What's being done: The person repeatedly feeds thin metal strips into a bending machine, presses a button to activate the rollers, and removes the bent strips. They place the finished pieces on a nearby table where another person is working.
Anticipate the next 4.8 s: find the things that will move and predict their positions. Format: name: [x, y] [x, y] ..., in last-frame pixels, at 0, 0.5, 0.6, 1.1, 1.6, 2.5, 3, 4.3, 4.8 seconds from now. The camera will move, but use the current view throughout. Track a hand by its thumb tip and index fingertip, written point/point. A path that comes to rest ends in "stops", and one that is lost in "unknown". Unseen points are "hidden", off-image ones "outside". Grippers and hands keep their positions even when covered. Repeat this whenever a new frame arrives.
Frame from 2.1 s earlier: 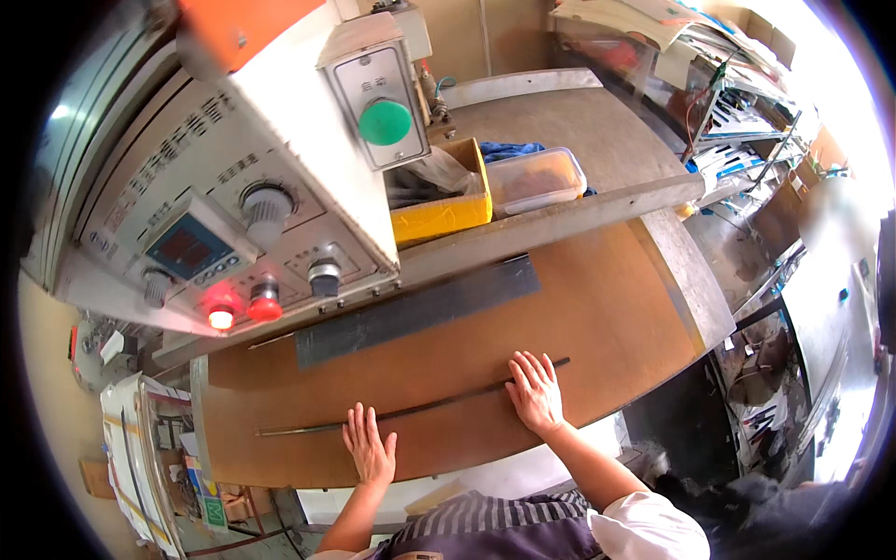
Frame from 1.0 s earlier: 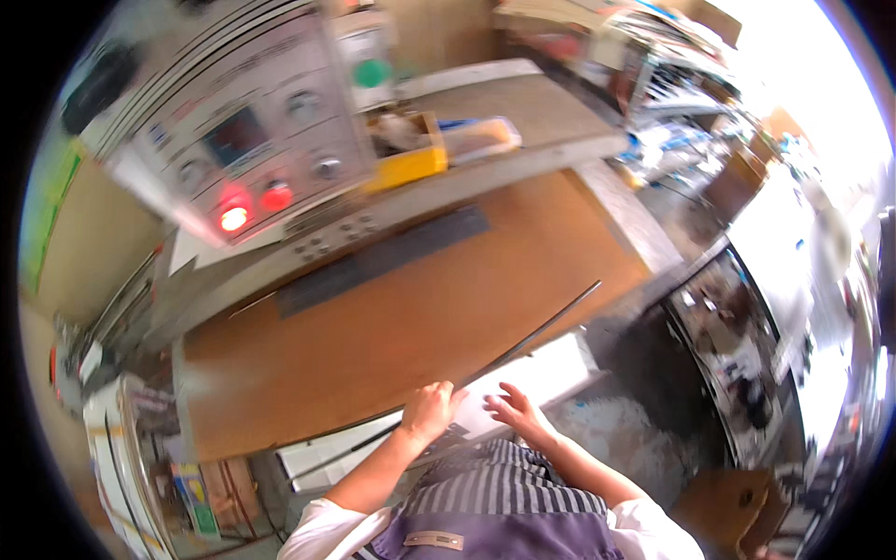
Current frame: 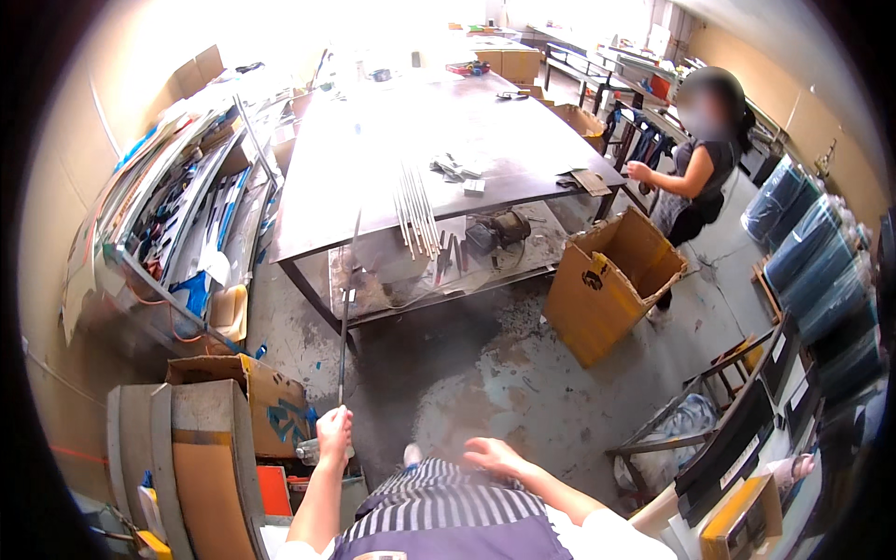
thin dark wrapped rod: [346, 322] [369, 264] [391, 250] hidden hidden hidden hidden hidden hidden
left hand: [344, 408]/[351, 419] [382, 299]/[386, 304] [400, 277]/[403, 281] [435, 342]/[427, 344] [430, 363]/[425, 359] [376, 467]/[370, 456] [377, 526]/[375, 518] [306, 553]/[301, 548] outside
right hand: [466, 457]/[467, 445] [511, 447]/[519, 442] [504, 438]/[512, 433] [498, 445]/[502, 445] [522, 444]/[521, 445] [534, 495]/[532, 493] [485, 463]/[484, 462] [461, 454]/[461, 451] [462, 461]/[464, 458]

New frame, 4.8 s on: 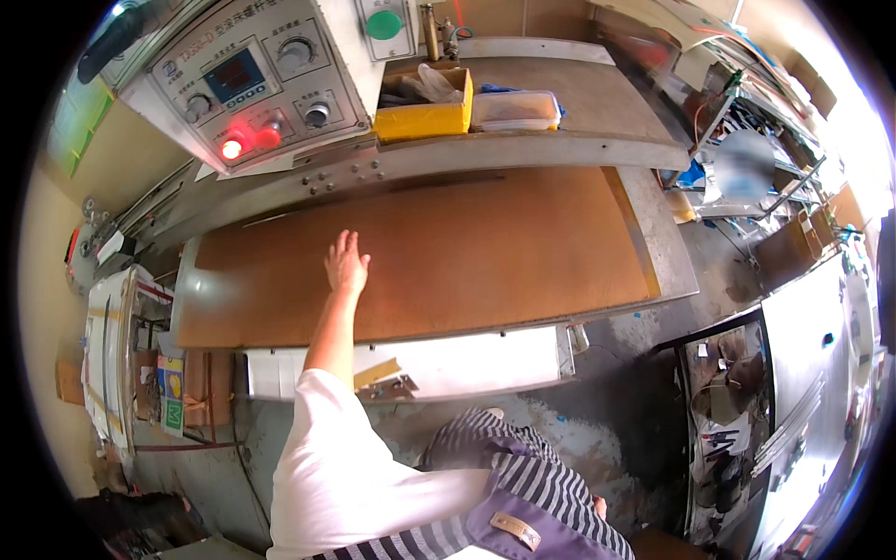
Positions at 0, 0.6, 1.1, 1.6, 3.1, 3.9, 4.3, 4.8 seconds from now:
thin rod with dark strip: [375, 195] [419, 230] [643, 426] [716, 505] hidden hidden hidden hidden
left hand: [366, 258]/[354, 233] [376, 238]/[371, 230] [618, 426]/[622, 417] [641, 474]/[628, 479] [754, 445]/[751, 447] [756, 403]/[773, 369] unknown
right hand: [578, 499]/[579, 498] [559, 493]/[558, 495] [656, 420]/[637, 408] [712, 518]/[711, 507] [733, 481]/[735, 469] [770, 478]/[780, 480] [792, 464]/[793, 473] [801, 453]/[797, 455]

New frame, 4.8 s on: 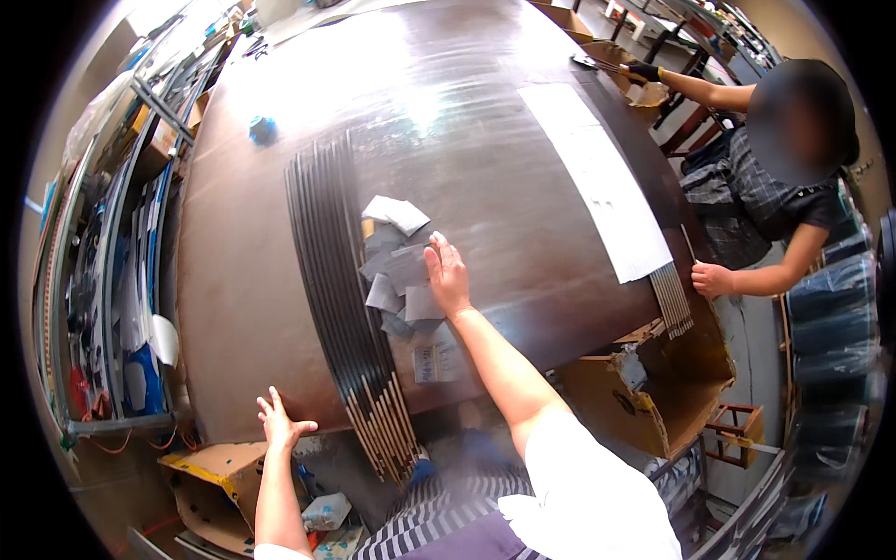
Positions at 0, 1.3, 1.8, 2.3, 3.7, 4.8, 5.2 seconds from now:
thin rod with dark strip: [633, 148] [633, 148] [633, 148] [633, 148] [502, 456] outside hidden
left hand: [315, 430]/[267, 385] [357, 523]/[343, 516] [426, 558]/[418, 552] [478, 543]/[464, 532] [502, 555]/[496, 557] unknown
right hand: [425, 250]/[438, 231] [552, 501]/[555, 493] [566, 459]/[566, 453] [603, 424]/[599, 424] [534, 541]/[527, 533] outside outside

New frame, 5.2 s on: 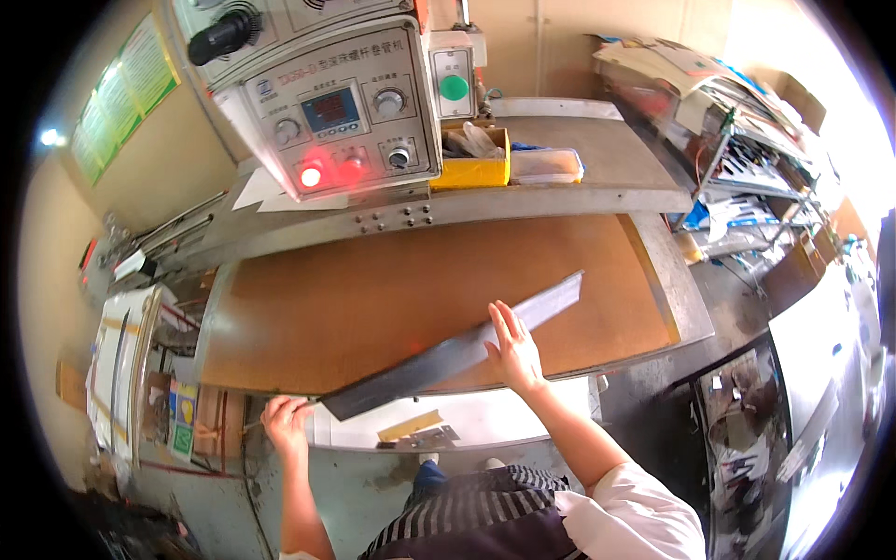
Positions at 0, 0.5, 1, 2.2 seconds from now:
thin rod with dark strip: [451, 356] [431, 258] [438, 250] [463, 257]
left hand: [311, 410]/[302, 402] [329, 282]/[325, 276] [340, 286]/[332, 265] [466, 469]/[479, 457]
right hand: [492, 346]/[496, 310] [471, 341]/[480, 324] [472, 343]/[481, 324] [513, 489]/[517, 480]

